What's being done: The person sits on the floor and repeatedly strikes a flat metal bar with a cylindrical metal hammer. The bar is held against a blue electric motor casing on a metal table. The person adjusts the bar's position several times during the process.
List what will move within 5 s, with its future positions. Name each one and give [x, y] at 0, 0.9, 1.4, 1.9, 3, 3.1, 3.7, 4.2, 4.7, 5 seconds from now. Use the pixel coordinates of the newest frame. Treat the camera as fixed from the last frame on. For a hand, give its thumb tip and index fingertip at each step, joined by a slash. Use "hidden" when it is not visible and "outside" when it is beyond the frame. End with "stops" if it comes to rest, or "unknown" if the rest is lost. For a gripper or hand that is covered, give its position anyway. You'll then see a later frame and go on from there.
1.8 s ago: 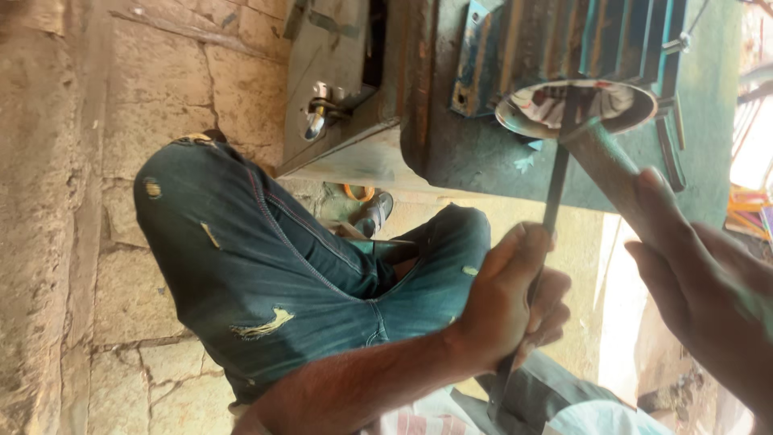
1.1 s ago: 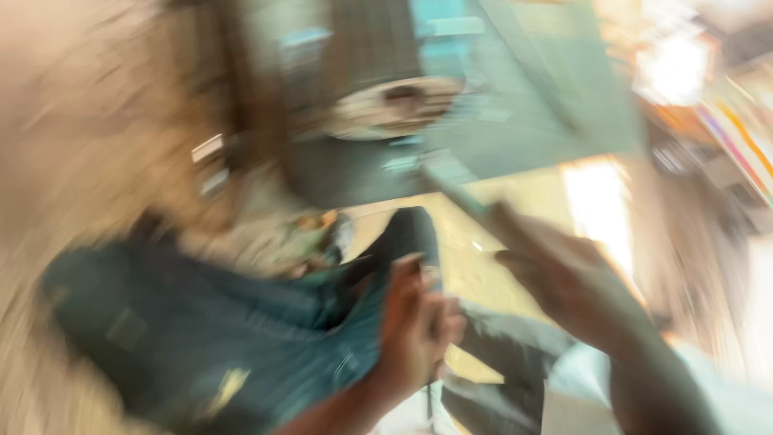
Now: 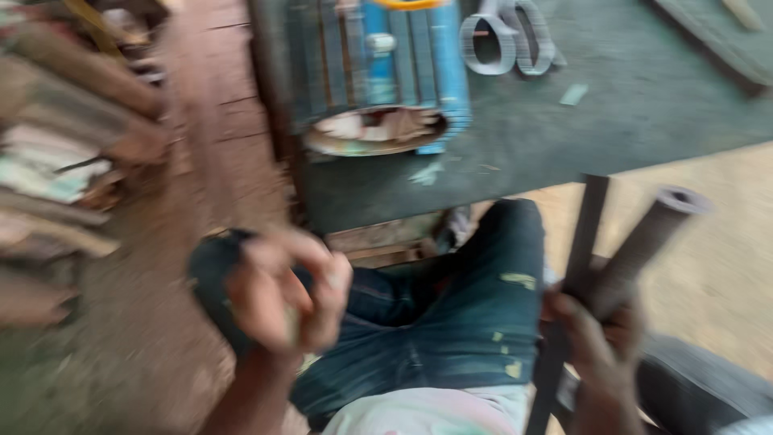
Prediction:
flat dark metal bar: [565, 308] [567, 309] [552, 312] [520, 301] [401, 263] [403, 262] [409, 263] [409, 268] [407, 266] [402, 272]
cylindrical metal hammer: [634, 256] [616, 274] [604, 273] [576, 255] [511, 236] [509, 240] [509, 243] [468, 234] [531, 222] [444, 242]
blue electric motor casing: [377, 60] [380, 59] [382, 58] [420, 66] [404, 84] stops
right hand: [559, 296]/[570, 278] [563, 301]/[573, 286] [551, 299]/[561, 283] [516, 291]/[530, 278] [475, 263]/[487, 230] [474, 268]/[486, 235] [508, 268]/[507, 226] [459, 259]/[466, 211] [477, 262]/[481, 230] [444, 267]/[450, 221]

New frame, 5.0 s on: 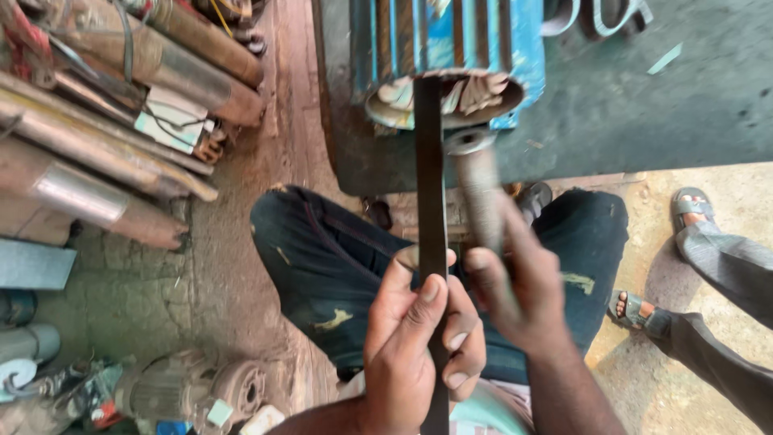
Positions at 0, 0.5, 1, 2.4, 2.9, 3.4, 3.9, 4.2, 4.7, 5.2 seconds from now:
cylindrical metal hammer: [486, 220] [490, 219] [494, 221] [494, 210] [475, 201] [534, 200] [533, 201] [474, 209] [474, 214] [485, 213]
left hand: [426, 277]/[450, 261] [427, 300]/[449, 283] [429, 285]/[451, 266] [428, 300]/[449, 285] [427, 273]/[446, 262] [426, 255]/[445, 244] [437, 254]/[454, 239] [430, 257]/[451, 248] [421, 278]/[444, 263] [440, 284]/[452, 265]
right hand: [483, 247]/[494, 198] [476, 253]/[493, 192] [484, 251]/[501, 193] [481, 241]/[511, 176] [481, 237]/[522, 166] [496, 235]/[524, 181] [506, 239]/[549, 167] [469, 243]/[495, 172] [471, 248]/[500, 174] [476, 246]/[508, 177]

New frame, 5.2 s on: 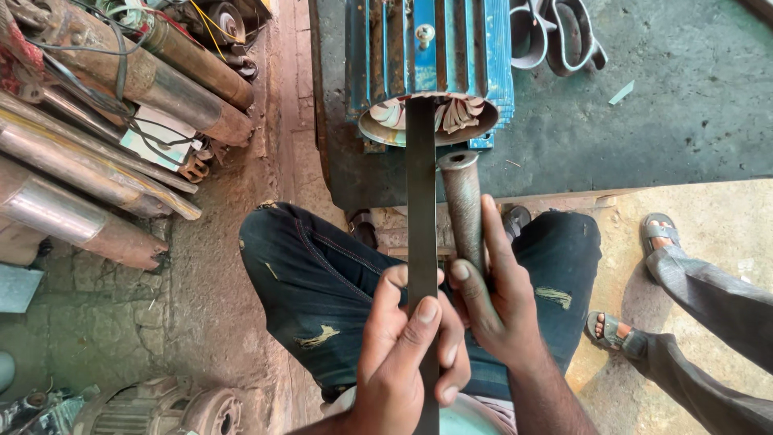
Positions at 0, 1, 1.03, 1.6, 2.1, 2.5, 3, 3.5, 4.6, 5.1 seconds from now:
flat dark metal bar: [423, 260] [454, 265] [456, 265] [451, 240] [447, 239] [450, 239] [455, 245] [455, 257] [636, 319] [613, 312]
cylindrical metal hammer: [469, 236] [496, 236] [496, 235] [536, 234] [514, 208] [516, 207] [525, 213] [532, 223] [722, 316] [694, 307]
blue electric motor casing: [428, 58] [428, 58] [428, 58] [428, 58] [428, 58] [428, 58] [428, 58] [428, 58] [456, 50] [447, 70]
left hand: [426, 296]/[437, 280] [447, 302]/[467, 308] [450, 301]/[470, 308] [447, 251]/[475, 256] [441, 245]/[468, 252] [441, 249]/[471, 255] [444, 265]/[479, 266] [441, 289]/[474, 285] [439, 103]/outside [466, 107]/[486, 24]
right hand: [460, 266]/[489, 204] [484, 267]/[523, 206] [484, 268]/[524, 206] [520, 265]/[567, 204] [516, 243]/[537, 171] [513, 243]/[539, 174] [512, 255]/[539, 189] [510, 260]/[540, 200] [619, 311]/[622, 302] [597, 301]/[603, 290]

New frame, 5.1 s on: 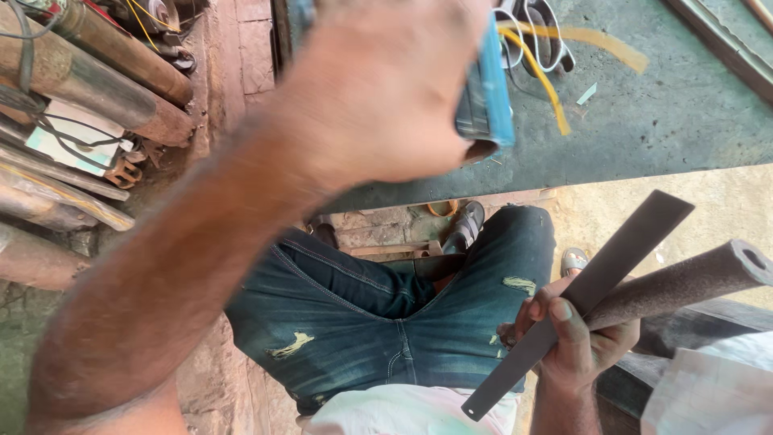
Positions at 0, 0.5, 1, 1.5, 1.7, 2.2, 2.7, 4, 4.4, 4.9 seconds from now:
flat dark metal bar: [577, 304] [569, 300] [552, 297] [540, 289] [496, 289] [410, 273] [419, 264] [411, 267] stops
cylindrical metal hammer: [646, 296] [640, 289] [621, 284] [609, 271] [555, 263] [477, 235] [506, 248] [468, 226] [584, 229] [541, 217]
blue electric motor casing: [423, 66] [447, 75] [441, 68] [421, 45] stops
left hand: [443, 109]/[471, 20] [457, 108]/[474, 28] [477, 123]/[491, 10] [477, 214]/[479, 147] [468, 341]/[438, 293] [409, 311]/[431, 315] [419, 280]/[444, 281] [412, 282]/[437, 279] [410, 281]/[435, 281] [402, 288]/[431, 289]
right hand: [564, 296]/[566, 284] [547, 294]/[547, 285] [533, 293]/[533, 283] [520, 282]/[527, 272] [483, 284]/[504, 268] [451, 260]/[459, 215] [478, 267]/[491, 225] [467, 257]/[482, 204] [531, 255]/[536, 215] [524, 257]/[527, 210]

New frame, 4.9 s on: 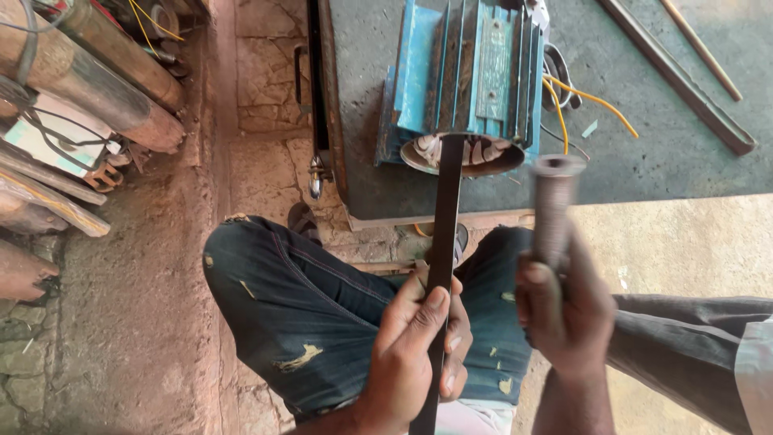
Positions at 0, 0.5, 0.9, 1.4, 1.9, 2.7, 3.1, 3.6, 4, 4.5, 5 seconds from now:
cylindrical metal hammer: [550, 236] [498, 254] [485, 249] [526, 252] [489, 244] [487, 238] [513, 250] [490, 254] [508, 261] [522, 258] [579, 258]
left hand: [438, 289]/[459, 293] [437, 305]/[459, 309] [440, 314]/[460, 317] [437, 312]/[459, 317] [425, 317]/[448, 323] [439, 295]/[460, 296] [447, 284]/[467, 287] [443, 295]/[464, 296] [444, 286]/[465, 290] stops
right hand: [536, 268]/[537, 230] [497, 284]/[506, 235] [481, 278]/[498, 229] [517, 280]/[536, 230] [486, 271]/[498, 231] [490, 260]/[506, 217] [502, 274]/[519, 231] [482, 277]/[496, 230] [497, 280]/[511, 234] [510, 276]/[528, 229] [541, 276]/[568, 237]

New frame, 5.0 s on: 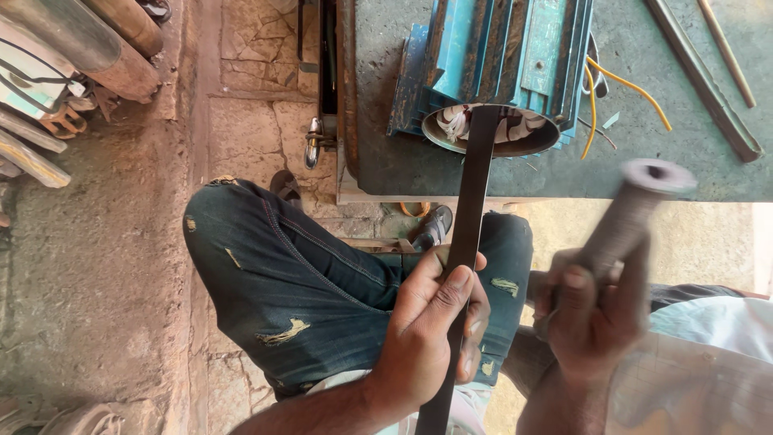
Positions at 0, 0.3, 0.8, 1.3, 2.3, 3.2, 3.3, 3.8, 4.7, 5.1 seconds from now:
cylindrical metal hammer: [604, 245] [519, 228] [515, 223] [517, 229] [584, 238] [560, 236] [586, 234] [633, 236] [550, 233] [584, 231]
left hand: [461, 269]/[482, 270] [458, 264]/[481, 271] [451, 265]/[473, 276] [442, 279]/[467, 289] [450, 267]/[472, 276] [468, 261]/[490, 271] [465, 260]/[487, 271] [472, 262]/[492, 271] [457, 277]/[480, 285] [460, 268]/[487, 279]
right hand: [559, 261]/[593, 222] [512, 259]/[541, 206] [510, 255]/[539, 202] [513, 260]/[542, 206] [546, 249]/[567, 221] [556, 256]/[612, 205] [565, 258]/[630, 205] [575, 257]/[660, 214] [538, 260]/[573, 199] [568, 259]/[617, 198]

